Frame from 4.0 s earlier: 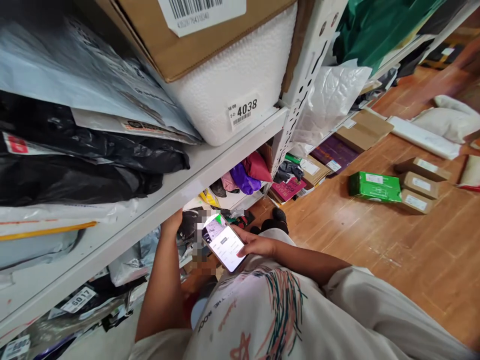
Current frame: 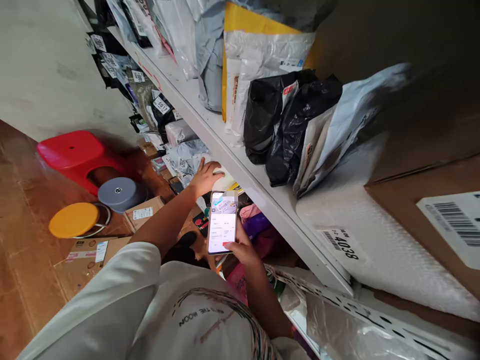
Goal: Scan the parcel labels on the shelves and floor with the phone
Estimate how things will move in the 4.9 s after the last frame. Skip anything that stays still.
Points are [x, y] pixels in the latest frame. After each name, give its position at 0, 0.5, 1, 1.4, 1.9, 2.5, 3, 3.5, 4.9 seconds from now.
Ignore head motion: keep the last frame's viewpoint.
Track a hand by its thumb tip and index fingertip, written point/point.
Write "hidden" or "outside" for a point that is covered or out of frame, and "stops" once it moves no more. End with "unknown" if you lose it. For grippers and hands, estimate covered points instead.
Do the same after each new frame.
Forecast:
smartphone with lit screen: [222, 223] [217, 238] [213, 253] [204, 263] [203, 270] [202, 270] [203, 270] [202, 270] [235, 255]
left hand: [216, 177]/[223, 175] [217, 178]/[223, 176] [218, 178]/[224, 176] [220, 177]/[223, 176] [219, 178]/[223, 176] [219, 178]/[223, 176] [219, 177]/[223, 176] [219, 177]/[223, 176] [238, 178]/[242, 171]
right hand: [223, 247]/[225, 216] [216, 261]/[223, 227] [211, 277]/[217, 241] [203, 288]/[208, 252] [202, 296]/[207, 258] [202, 297]/[206, 259] [202, 297]/[207, 259] [203, 298]/[206, 259] [222, 279]/[246, 249]

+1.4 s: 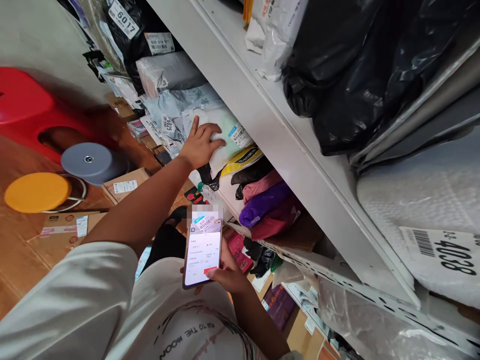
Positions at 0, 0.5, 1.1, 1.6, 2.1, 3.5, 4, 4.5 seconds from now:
smartphone with lit screen: [203, 248] [202, 255] [201, 255] [202, 256] [201, 255] [243, 242] [226, 223] [200, 209]
left hand: [219, 144]/[223, 143] [218, 145]/[223, 143] [218, 145]/[223, 143] [217, 145]/[223, 143] [218, 144]/[223, 143] [240, 147]/[246, 139] [229, 156]/[237, 150] [245, 146]/[247, 144]
right hand: [205, 278]/[207, 234] [203, 285]/[207, 241] [204, 286]/[205, 243] [204, 287]/[206, 242] [205, 287]/[205, 242] [229, 272]/[255, 232] [212, 246]/[238, 216] [191, 231]/[215, 199]

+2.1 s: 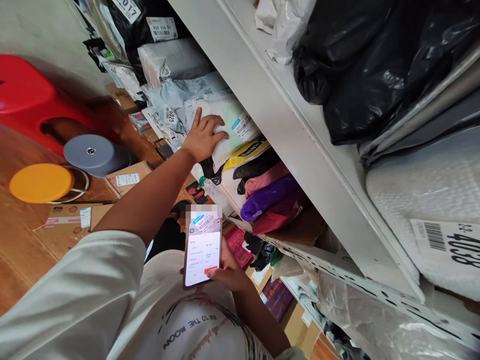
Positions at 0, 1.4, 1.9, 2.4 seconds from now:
smartphone with lit screen: [203, 247] [245, 234] [228, 215] [202, 201]
left hand: [221, 137]/[225, 136] [243, 141]/[249, 132] [231, 149]/[240, 144] [249, 139]/[250, 138]
right hand: [206, 277]/[207, 234] [231, 263]/[256, 226] [214, 237]/[240, 209] [194, 222]/[218, 191]

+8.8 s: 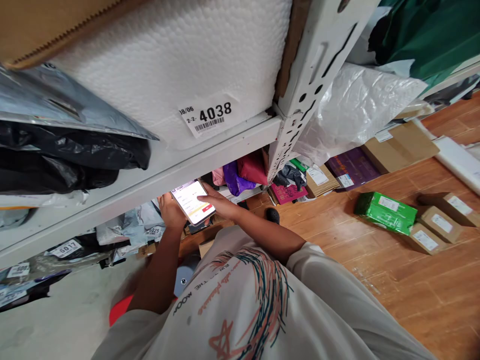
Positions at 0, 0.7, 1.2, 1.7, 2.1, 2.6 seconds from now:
smartphone with lit screen: [193, 201] [198, 205] [194, 223] [228, 221] [230, 211] [208, 197]
small black plastic parcel: hidden hidden hidden [199, 184] [195, 191] [184, 193]
right hand: [196, 199]/[190, 186] [208, 223]/[198, 192] [208, 245]/[195, 215] [237, 236]/[229, 206] [238, 225]/[231, 201] [214, 193]/[207, 183]

